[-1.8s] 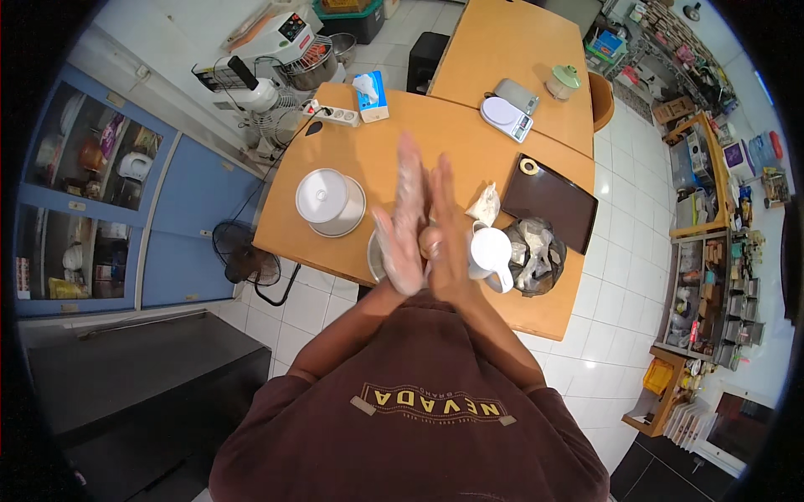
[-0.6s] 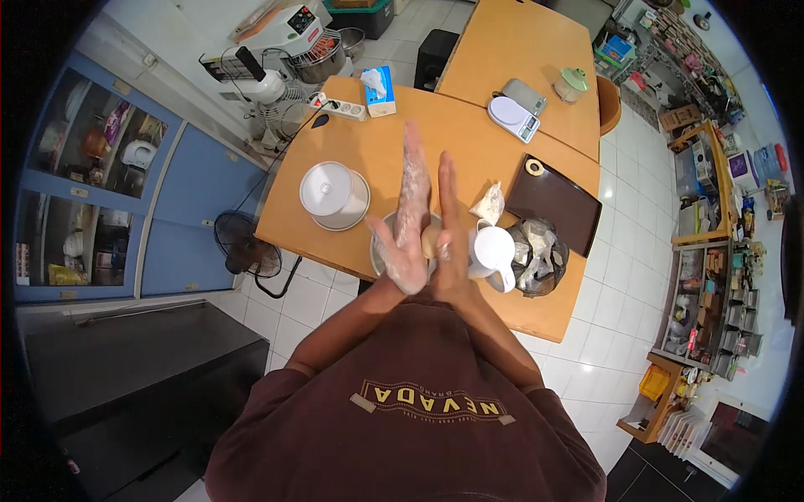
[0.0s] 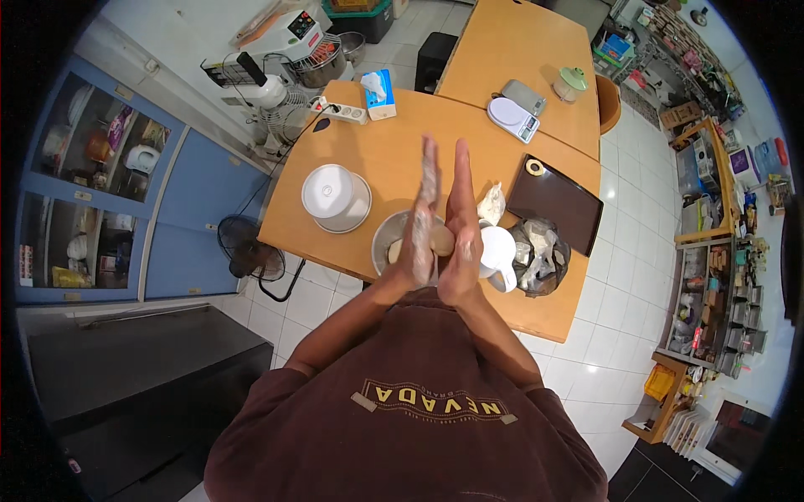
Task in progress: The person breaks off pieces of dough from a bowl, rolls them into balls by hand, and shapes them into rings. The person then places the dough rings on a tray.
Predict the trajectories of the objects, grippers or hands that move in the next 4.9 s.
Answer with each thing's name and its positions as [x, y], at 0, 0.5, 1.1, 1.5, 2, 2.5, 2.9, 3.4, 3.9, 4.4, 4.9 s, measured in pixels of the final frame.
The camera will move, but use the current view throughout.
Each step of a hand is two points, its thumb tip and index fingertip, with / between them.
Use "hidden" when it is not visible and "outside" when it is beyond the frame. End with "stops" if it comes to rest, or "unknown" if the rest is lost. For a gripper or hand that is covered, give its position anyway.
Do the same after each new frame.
small dough ball: [442, 240] [437, 216] [419, 226] [427, 228] [435, 229] [442, 237] [445, 240] [440, 234] [421, 236] [437, 239] [449, 239]
left hand: [412, 206]/[426, 152] [394, 200]/[420, 134] [369, 190]/[409, 139] [374, 203]/[411, 137] [376, 232]/[419, 146] [387, 258]/[421, 145] [385, 281]/[428, 147] [374, 240]/[416, 141] [350, 215]/[400, 132] [387, 252]/[428, 145] [392, 269]/[440, 155]
right hand: [448, 235]/[442, 157] [450, 191]/[443, 128] [441, 232]/[434, 154] unknown

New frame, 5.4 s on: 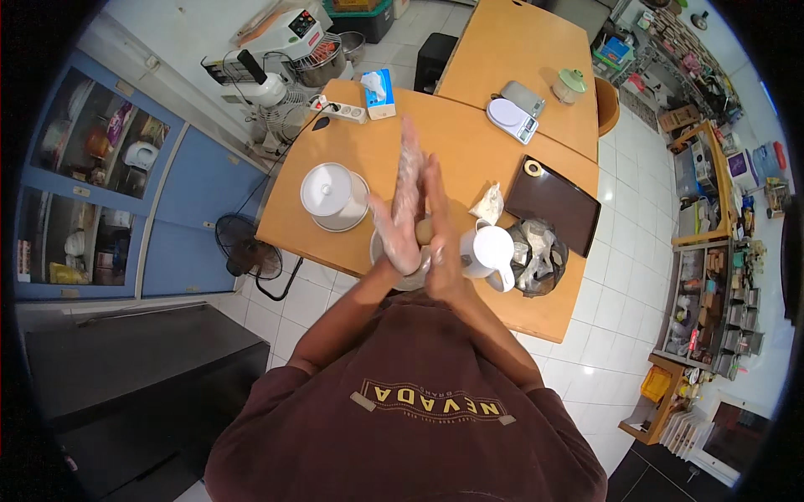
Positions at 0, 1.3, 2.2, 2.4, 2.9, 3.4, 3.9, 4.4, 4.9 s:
small dough ball: [425, 231] [431, 232] [438, 234] [427, 237] [433, 238] [426, 236] [423, 241] [420, 246] [430, 247]
left hand: [368, 203]/[410, 131] [384, 200]/[417, 156] [386, 243]/[429, 152] [383, 218]/[416, 151] [391, 228]/[423, 164] [359, 213]/[416, 147] [353, 210]/[399, 143] [367, 239]/[407, 157] [374, 257]/[425, 166]
right hand: [447, 240]/[428, 164] [448, 249]/[441, 157] [470, 231]/[466, 149] [432, 267]/[424, 177] [449, 237]/[440, 152] [437, 239]/[432, 162] [424, 260]/[413, 179] [430, 254]/[423, 161] [448, 266]/[446, 162]

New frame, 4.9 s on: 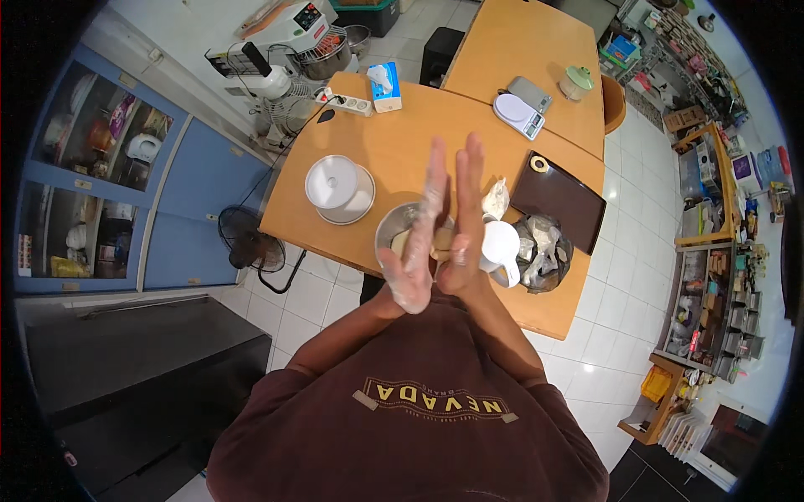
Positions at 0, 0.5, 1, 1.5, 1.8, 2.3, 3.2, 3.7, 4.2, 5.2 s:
small dough ball: [442, 240] [421, 235] [429, 229] [450, 224] [435, 224] [453, 229] [433, 233] [426, 245] [453, 245] [430, 223]
left hand: [386, 249]/[437, 158] [359, 200]/[409, 142] [365, 193]/[420, 138] [402, 204]/[444, 149] [378, 207]/[433, 139] [405, 243]/[444, 150] [376, 213]/[420, 135] [374, 212]/[418, 152] [406, 251]/[449, 159] [371, 184]/[415, 119]
right hand: [461, 259]/[460, 155] [432, 259]/[423, 171] [434, 256]/[422, 169] unknown

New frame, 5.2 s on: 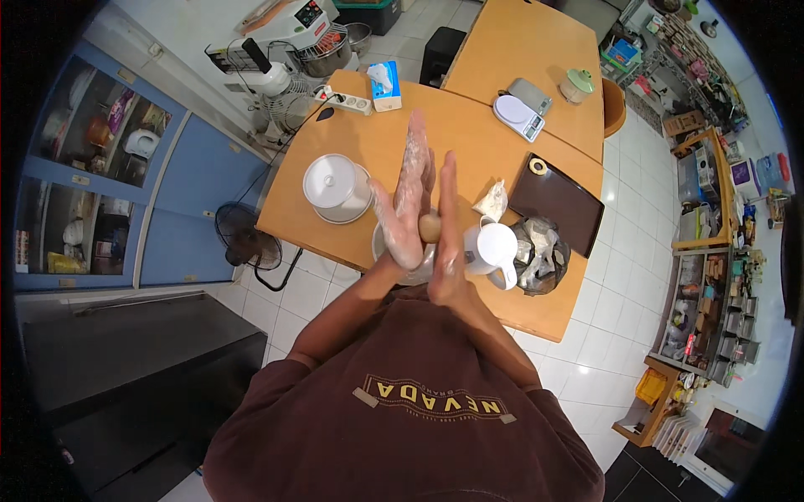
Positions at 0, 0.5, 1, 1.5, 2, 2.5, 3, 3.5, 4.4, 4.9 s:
small dough ball: [430, 227] [423, 227] [431, 225] [450, 225] [441, 220] [443, 223] [445, 225] [447, 227] [439, 217] [442, 226]
left hand: [371, 187]/[416, 120] [357, 176]/[404, 124] [380, 197]/[422, 128] [392, 211]/[443, 143] [377, 204]/[436, 127] [371, 170]/[409, 133] [424, 216]/[441, 160] [422, 192]/[459, 154] [401, 168]/[447, 129] [393, 159]/[432, 125]
right hand: [463, 262]/[448, 163] [456, 263]/[437, 159] [480, 266]/[461, 135] [483, 257]/[472, 138] unknown

